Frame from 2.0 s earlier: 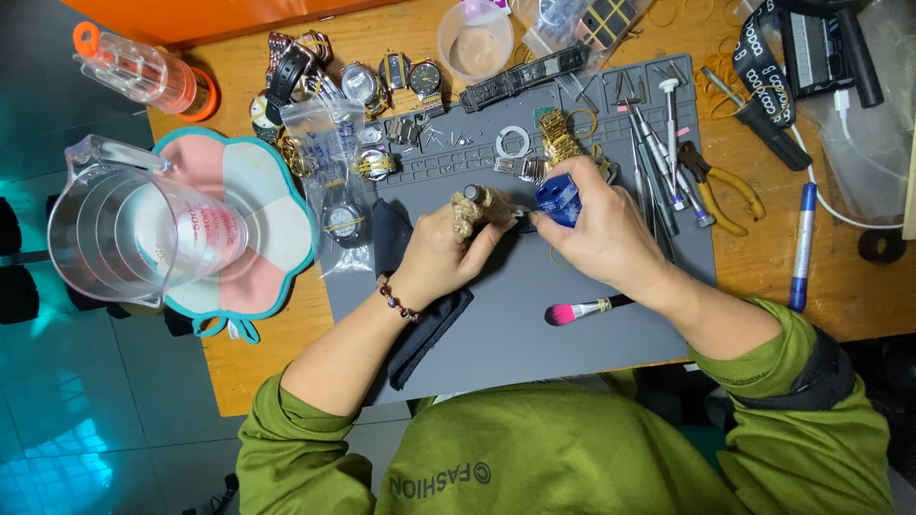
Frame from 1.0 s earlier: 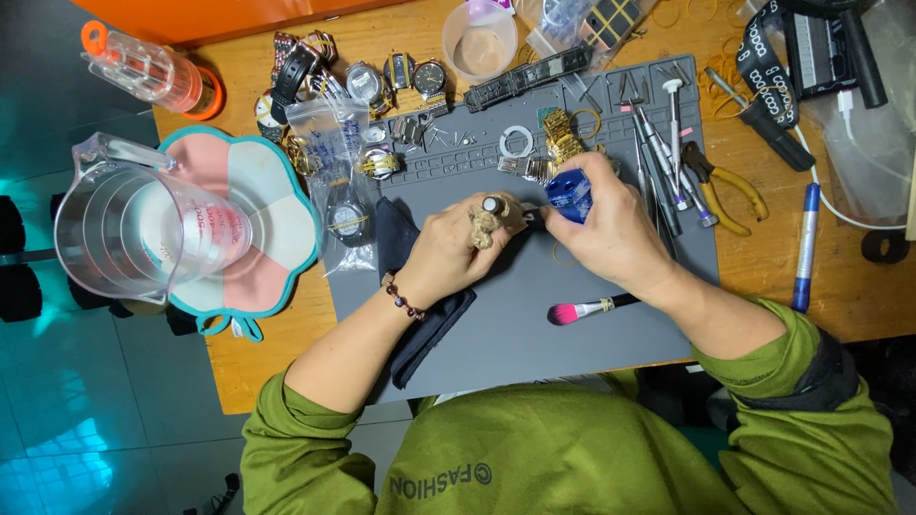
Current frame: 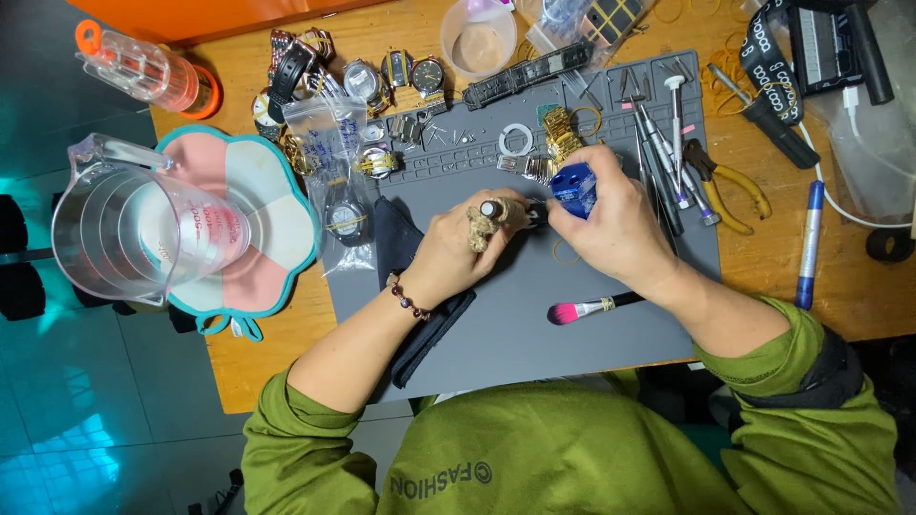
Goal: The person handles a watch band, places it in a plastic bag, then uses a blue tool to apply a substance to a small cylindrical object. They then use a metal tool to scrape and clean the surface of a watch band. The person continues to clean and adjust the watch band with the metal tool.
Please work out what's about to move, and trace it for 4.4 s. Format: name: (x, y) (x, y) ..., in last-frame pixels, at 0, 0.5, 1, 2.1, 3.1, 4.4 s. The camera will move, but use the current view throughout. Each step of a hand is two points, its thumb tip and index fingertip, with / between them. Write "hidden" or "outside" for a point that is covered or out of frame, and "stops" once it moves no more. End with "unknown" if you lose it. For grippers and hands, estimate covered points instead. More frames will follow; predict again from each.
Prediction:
blue hexagonal tool: (574, 189) (573, 189) (572, 190) (551, 229) (563, 200) (564, 199)
twine-wrapped metal tool: (494, 216) (493, 217) (522, 219) (521, 222) (508, 223) (497, 212)
left hand: (510, 217)/(523, 206) (514, 217)/(523, 206) (526, 229)/(528, 210) (519, 231)/(531, 200) (519, 227)/(522, 209) (523, 219)/(520, 217)
right hand: (557, 206)/(568, 168) (556, 208)/(567, 170) (553, 206)/(566, 168) (563, 238)/(527, 177) (541, 222)/(552, 168) (544, 219)/(553, 170)

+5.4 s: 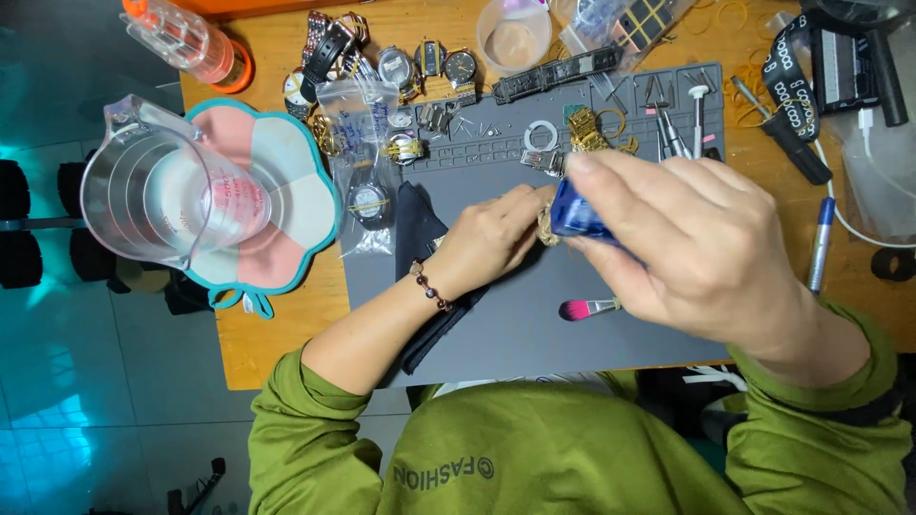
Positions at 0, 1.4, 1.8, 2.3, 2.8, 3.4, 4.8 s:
blue hexagonal tool: (578, 213) (574, 225) (643, 210) (831, 111) (796, 131) (788, 137) (788, 137)
twine-wrapped metal tool: (547, 225) (396, 113) (420, 118) (456, 127) (487, 134) (559, 246) (549, 206)
black watch band with cream lining: hidden (514, 214) (541, 231) (546, 240) (546, 240) (519, 226) (494, 218)
left hand: (540, 222)/(556, 195) (446, 149)/(446, 134) (455, 156)/(455, 149) (481, 173)/(473, 179) (495, 179)/(490, 164) (460, 150)/(485, 181) (501, 182)/(527, 173)
right hand: (566, 229)/(576, 162) (570, 233)/(551, 197) (612, 227)/(604, 192) (800, 93)/(850, 72) (770, 140)/(810, 108) (536, 259)/(562, 233) (563, 208)/(538, 172)

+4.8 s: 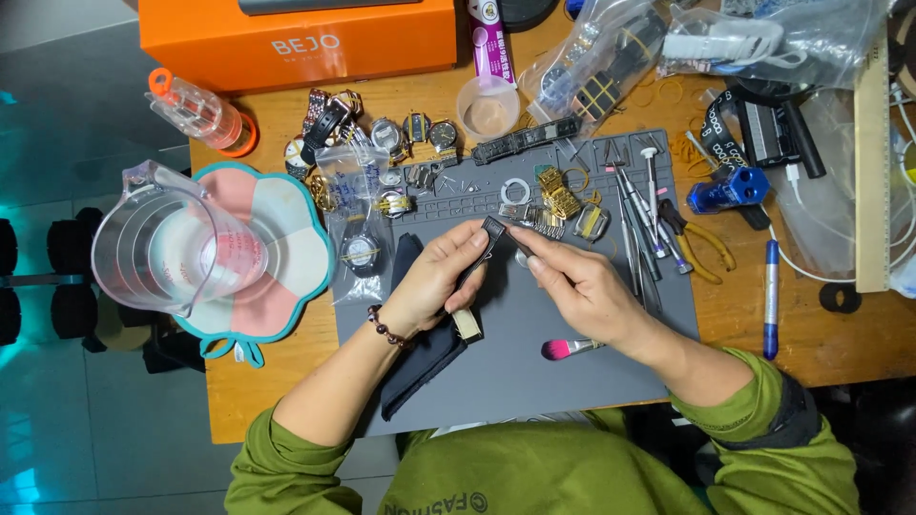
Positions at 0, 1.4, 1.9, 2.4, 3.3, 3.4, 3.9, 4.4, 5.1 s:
twine-wrapped metal tool: (524, 256) (546, 271) (529, 267) (525, 269) (540, 268) (532, 272) (524, 277) (551, 267) (541, 271)
black watch band with cream lining: (477, 267) (468, 300) (470, 300) (464, 306) (476, 267) (480, 265) (469, 256) (460, 310) (464, 312)
left hand: (481, 236)/(504, 228) (484, 248)/(501, 250) (483, 250)/(498, 256) (483, 252)/(497, 259) (492, 255)/(475, 240) (492, 255)/(476, 245) (485, 237)/(466, 227) (482, 240)/(496, 245) (485, 241)/(494, 247)
right hand: (537, 258)/(513, 227) (528, 279)/(523, 259) (525, 274)/(520, 254) (525, 273)/(516, 256) (526, 271)/(524, 245) (524, 274)/(519, 251) (522, 283)/(518, 268) (539, 270)/(533, 247) (529, 271)/(523, 255)

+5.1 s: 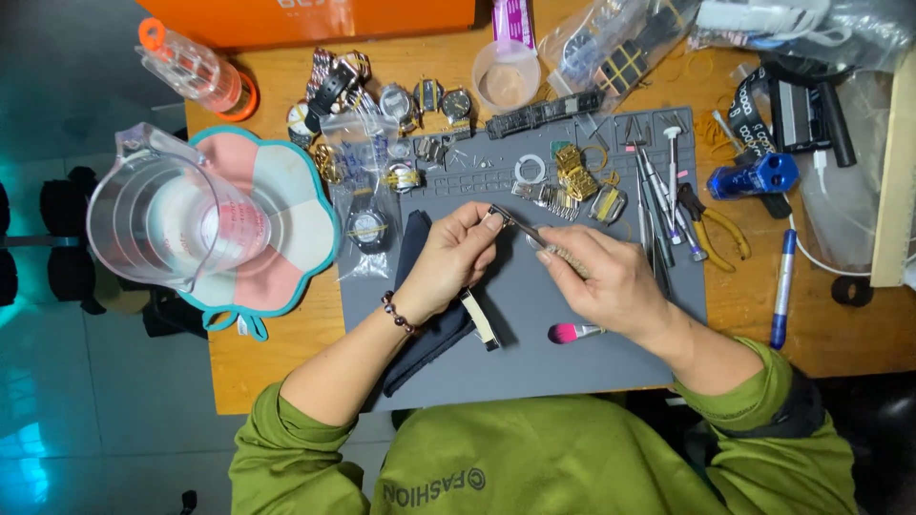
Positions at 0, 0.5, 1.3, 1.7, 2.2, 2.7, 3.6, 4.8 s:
twine-wrapped metal tool: (554, 252) (541, 254) (552, 265) (545, 257) (528, 245) (563, 252) stops
black watch band with cream lining: (471, 290) (476, 295) (472, 294) (475, 294) (473, 292) (477, 271) (483, 265) (486, 275)
left hand: (495, 217)/(504, 224) (492, 227)/(505, 236) (495, 234)/(504, 247) (498, 235)/(507, 248) (497, 234)/(507, 245) (483, 223)/(520, 249) (499, 230)/(510, 211) (497, 238)/(506, 212)

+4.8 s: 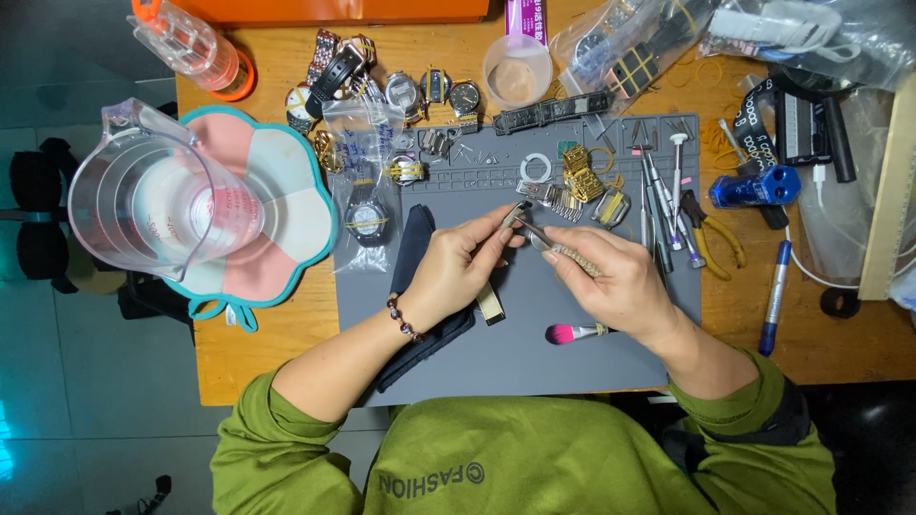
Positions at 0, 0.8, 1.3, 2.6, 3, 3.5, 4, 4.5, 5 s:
black watch band with cream lining: (490, 272) (496, 294) (503, 296) (476, 259) (482, 258) (482, 258) (493, 268) (525, 215) (530, 215)
left hand: (503, 235)/(513, 208) (503, 245)/(520, 204) (509, 255)/(527, 210) (497, 213)/(506, 206) (507, 223)/(515, 211) (508, 225)/(518, 211) (507, 229)/(518, 204) (506, 238)/(526, 208) (504, 238)/(528, 210)

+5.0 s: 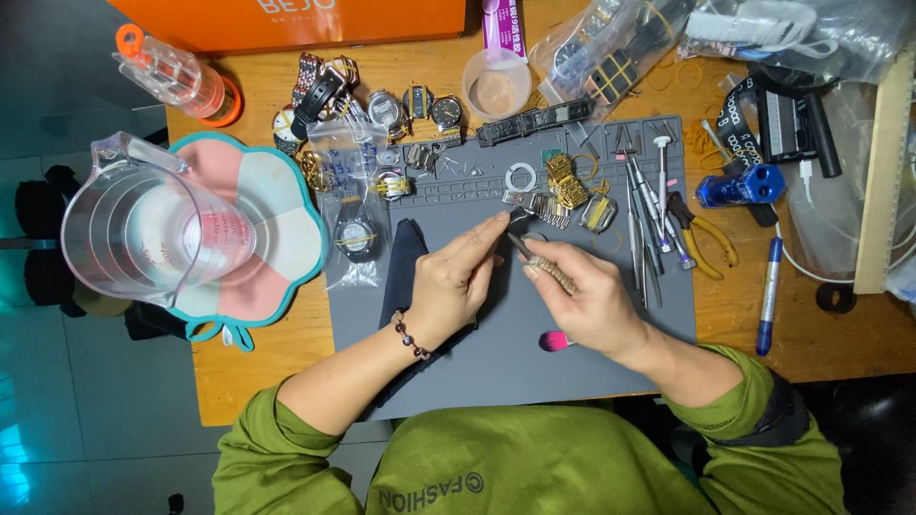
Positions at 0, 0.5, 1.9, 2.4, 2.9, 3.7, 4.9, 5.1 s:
twine-wrapped metal tool: (547, 267) (528, 240) (551, 258) (550, 256) (549, 258) (536, 254) (526, 246) (526, 246)
black watch band with cream lining: (512, 222) (520, 221) (480, 242) (485, 244) (499, 235) (519, 226) stops
left hand: (488, 245)/(509, 217) (493, 247)/(510, 219) (488, 227)/(499, 211) (492, 233)/(502, 210) (494, 237)/(504, 206) (493, 248)/(516, 212) (500, 244)/(510, 215) (503, 246)/(517, 221)

